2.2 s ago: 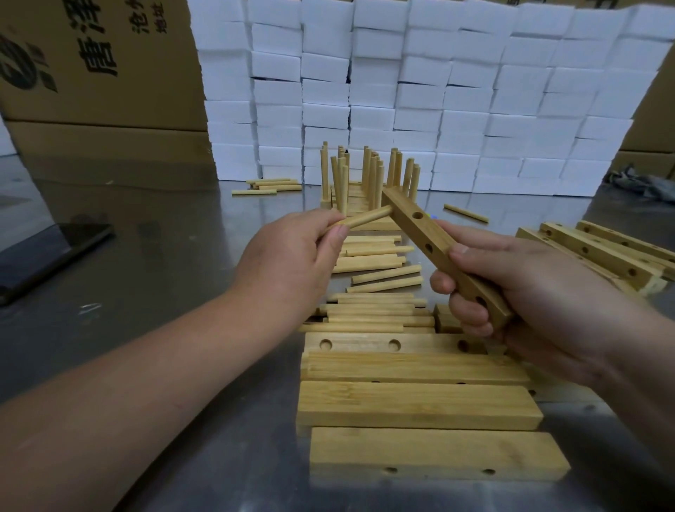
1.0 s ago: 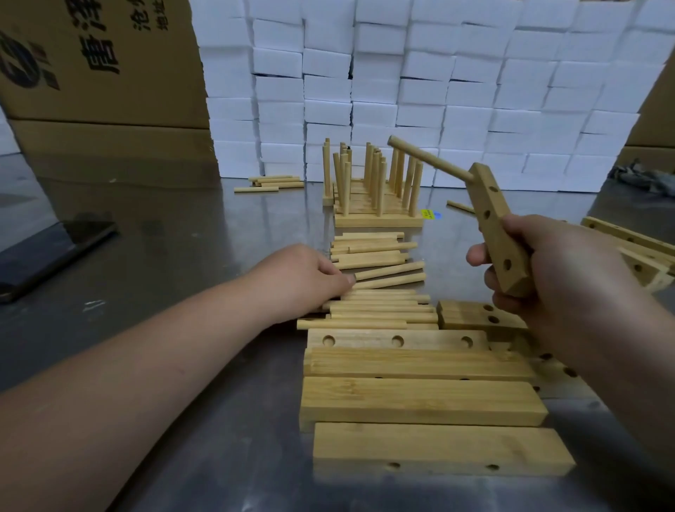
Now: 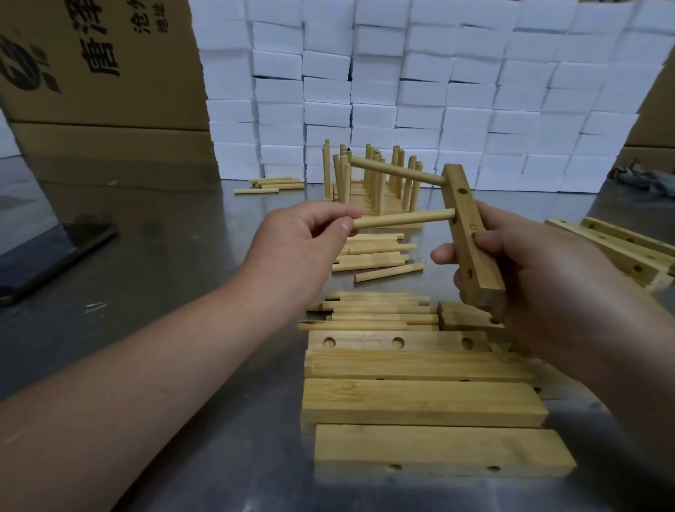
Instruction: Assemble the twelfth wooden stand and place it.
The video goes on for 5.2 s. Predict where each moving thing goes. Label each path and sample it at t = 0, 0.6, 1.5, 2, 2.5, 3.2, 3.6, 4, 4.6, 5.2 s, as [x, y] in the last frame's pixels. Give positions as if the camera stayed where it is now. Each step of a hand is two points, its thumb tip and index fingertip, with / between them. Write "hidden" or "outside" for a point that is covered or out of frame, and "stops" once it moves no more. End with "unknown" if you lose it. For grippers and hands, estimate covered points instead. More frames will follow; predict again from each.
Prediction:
wooden bar with holes: [471, 234] [475, 232] [457, 240] [458, 239] [448, 228] [480, 209] [465, 214] stops
wooden dowel: [399, 171] [397, 167] [374, 178] [372, 184] [359, 176] [431, 150] [409, 164] [404, 166] stops
wooden dowel: [402, 219] [405, 229] [402, 229] [405, 236] [386, 223] [427, 182] [409, 195] [404, 198] stops
wooden dowel: [388, 272] [388, 272] [388, 272] [388, 272] [388, 272] [388, 272] [388, 272] [374, 273] [368, 267] [363, 266]
left hand: [353, 210]/[375, 204] [376, 236]/[396, 223] [380, 220]/[389, 217] [384, 226]/[396, 250] [368, 214]/[381, 231] [350, 260]/[374, 268] [359, 257]/[370, 284] [359, 251]/[370, 284] [361, 262]/[361, 293] [342, 271]/[347, 273]
right hand: [468, 232]/[437, 197] [466, 234]/[433, 198] [452, 220]/[413, 217] [454, 223]/[419, 200] [447, 228]/[420, 256] [472, 248]/[469, 242] [463, 243]/[449, 237] [460, 243]/[445, 236] [458, 243]/[447, 238] [456, 244]/[436, 235]

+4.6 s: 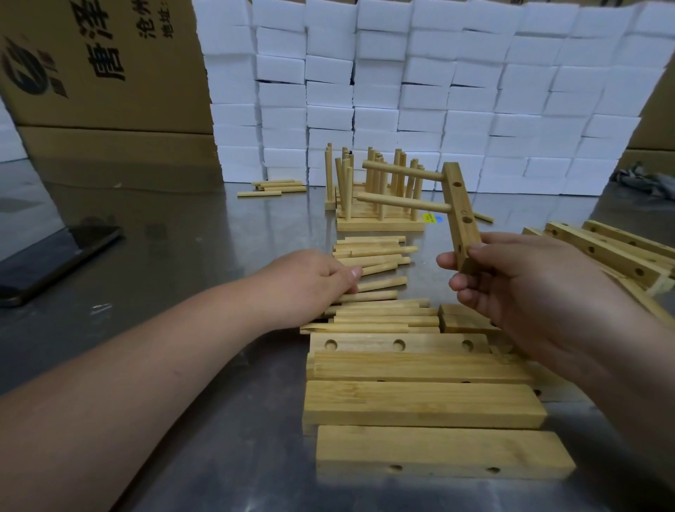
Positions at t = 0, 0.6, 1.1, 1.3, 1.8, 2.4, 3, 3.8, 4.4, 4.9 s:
wooden bar with holes: [461, 216] [460, 217] [457, 215] [454, 213] [452, 209] [440, 207] [470, 200] [439, 187] [290, 195] [304, 237]
wooden dowel: [403, 171] [402, 172] [398, 163] [395, 157] [391, 149] [372, 149] [418, 136] [399, 81] [277, 125] [316, 190]
wooden dowel: [404, 202] [402, 203] [400, 196] [397, 191] [393, 184] [378, 193] [419, 164] [382, 145] [265, 155] [305, 199]
wooden dowel: [369, 270] [364, 269] [401, 230] [411, 245] [414, 250] [408, 253] [425, 205] [370, 223] [252, 194] [290, 217]
left hand: [362, 264]/[362, 295] [344, 274]/[348, 275] [368, 237]/[394, 217] [377, 245]/[403, 224] [393, 249]/[411, 231] [394, 242]/[404, 265] [371, 195]/[374, 239] [455, 262]/[445, 272] [289, 224]/[277, 246] [299, 248]/[278, 266]
right hand: [459, 246]/[448, 242] [457, 247]/[437, 238] [457, 251]/[446, 213] [456, 248]/[440, 208] [456, 244]/[433, 206] [440, 252]/[429, 206] [473, 230]/[449, 225] [421, 262]/[389, 254] [448, 240]/[432, 235] [445, 240]/[430, 235]

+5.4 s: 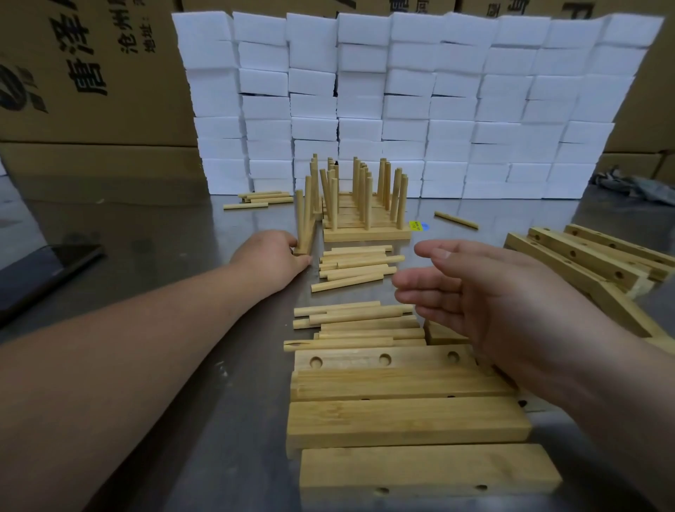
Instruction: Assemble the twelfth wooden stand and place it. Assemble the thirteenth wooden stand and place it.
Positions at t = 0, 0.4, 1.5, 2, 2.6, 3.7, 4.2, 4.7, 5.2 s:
wooden bar with holes: [305, 239] [315, 234] stops
wooden dowel: [301, 220] [312, 214] [324, 213] stops
wooden bar with holes: [402, 383] [402, 383] [402, 383] [402, 383] [402, 383] [384, 329] [445, 275] [442, 273] [454, 282]
wooden dowel: [347, 282] [347, 282] [348, 283] [348, 259] [337, 239] [324, 226] [361, 249] stops
wooden dowel: hidden [367, 318] [367, 318] [368, 331] [390, 288] hidden [385, 317] stops
left hand: [310, 251]/[296, 242] [313, 243]/[304, 237] [327, 269]/[330, 279] [323, 262]/[325, 268] [296, 239]/[310, 240] [288, 233]/[314, 215] [335, 247]/[354, 229] [327, 241]/[346, 226] [330, 243]/[347, 231]
right hand: [426, 252]/[408, 247] [426, 253]/[407, 247] [403, 313]/[377, 295] [394, 330]/[379, 314] [424, 282]/[406, 288] [382, 319]/[352, 298] [438, 238]/[413, 257] [433, 252]/[427, 215] [439, 249]/[405, 227]

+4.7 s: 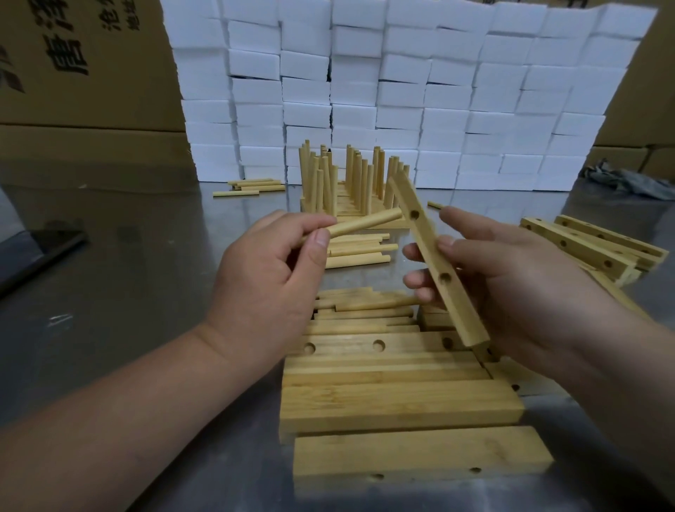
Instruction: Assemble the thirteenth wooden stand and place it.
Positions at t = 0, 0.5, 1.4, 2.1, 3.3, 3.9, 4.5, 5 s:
wooden bar with holes: [438, 260] [450, 268] [455, 281] [444, 279] [443, 229] [448, 224] [448, 222] [428, 228]
wooden dowel: [356, 224] [359, 224] [348, 235] [347, 227] [358, 185] [364, 183] [361, 181] [332, 180]
wooden dowel: hidden hidden hidden hidden [373, 301] [348, 296] [354, 234] [371, 235]
left hand: [322, 225]/[341, 210] [324, 227]/[342, 216] [338, 234]/[349, 225] [334, 217]/[343, 231] [363, 304]/[362, 305] [317, 280]/[323, 263] [348, 236]/[364, 241] [366, 242]/[393, 204]
right hand: [429, 238]/[422, 201] [436, 235]/[401, 212] [425, 237]/[391, 212] [410, 241]/[384, 210] [464, 229]/[440, 235] [465, 225]/[446, 227] [457, 227]/[432, 227] [443, 226]/[410, 206]

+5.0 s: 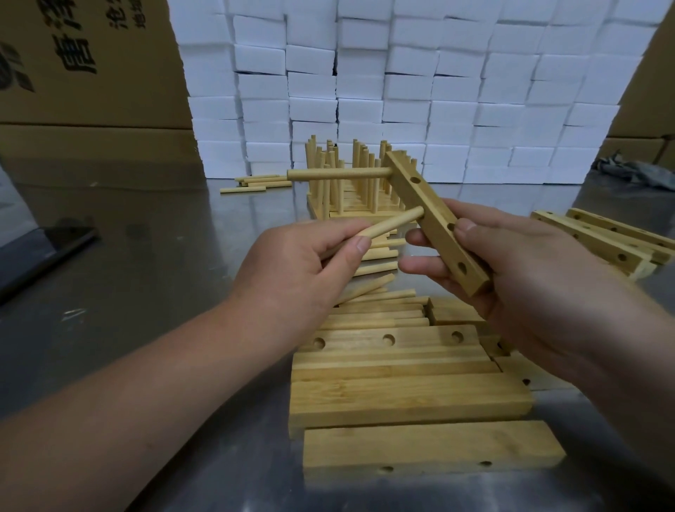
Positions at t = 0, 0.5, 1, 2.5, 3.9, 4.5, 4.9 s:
wooden bar with holes: [437, 222] [431, 220] [423, 210] [465, 214] [453, 214] [449, 218] [450, 223]
wooden dowel: [340, 173] [332, 172] [321, 180] [391, 153] [377, 157] [406, 132] [473, 125]
wooden dowel: [380, 228] [378, 226] [378, 223] [400, 194] [390, 204] [397, 175] [430, 148]
wooden dowel: [363, 289] [363, 289] [363, 289] [415, 263] [425, 269] [384, 233] [377, 176]
left hand: [374, 235]/[402, 196] [369, 231]/[380, 188] [355, 219]/[375, 234] [397, 267]/[416, 258] [411, 255]/[415, 289] [386, 191]/[361, 183] [434, 270]/[419, 292]
right hand: [452, 219]/[419, 199] [441, 219]/[402, 196] [436, 226]/[404, 185] [470, 210]/[450, 201] [455, 219]/[429, 223] [444, 227]/[423, 229] [431, 228]/[403, 235]

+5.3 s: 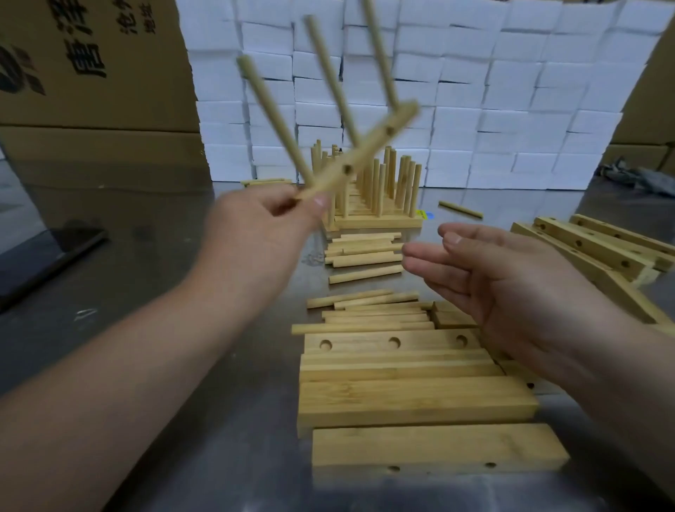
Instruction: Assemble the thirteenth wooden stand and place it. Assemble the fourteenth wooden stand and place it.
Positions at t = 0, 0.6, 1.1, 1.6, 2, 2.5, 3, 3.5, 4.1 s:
wooden bar with holes: [356, 156] [270, 236] [285, 232] [301, 226] [310, 237] [316, 235] stops
wooden dowel: [380, 53] [272, 188] [281, 180] [295, 178] [308, 177] [311, 178] hidden hidden hidden
wooden dowel: [332, 82] [265, 195] [281, 194] [298, 191] [308, 191] [314, 191] hidden hidden hidden
wooden dowel: [275, 119] [260, 211] [284, 211] [307, 205] [314, 207] [320, 206] [326, 205] stops
wooden bar with holes: [417, 401] [417, 401] [417, 401] [417, 401] [417, 401] [417, 401] [417, 405] [466, 248] [461, 269]
left hand: [324, 185]/[324, 220] [273, 246]/[250, 270] [295, 240]/[273, 257] [311, 236]/[288, 253] [319, 235]/[293, 252] [324, 231]/[304, 230] [314, 234]/[316, 256] [356, 296]/[356, 297] [343, 291]/[344, 298]
right hand: [440, 234]/[431, 220] [439, 234]/[428, 221] [411, 283]/[392, 276] [395, 318]/[372, 292] [380, 369]/[361, 340] [375, 369]/[360, 360] [386, 451]/[336, 351] [460, 212]/[423, 242] [440, 257]/[410, 230]

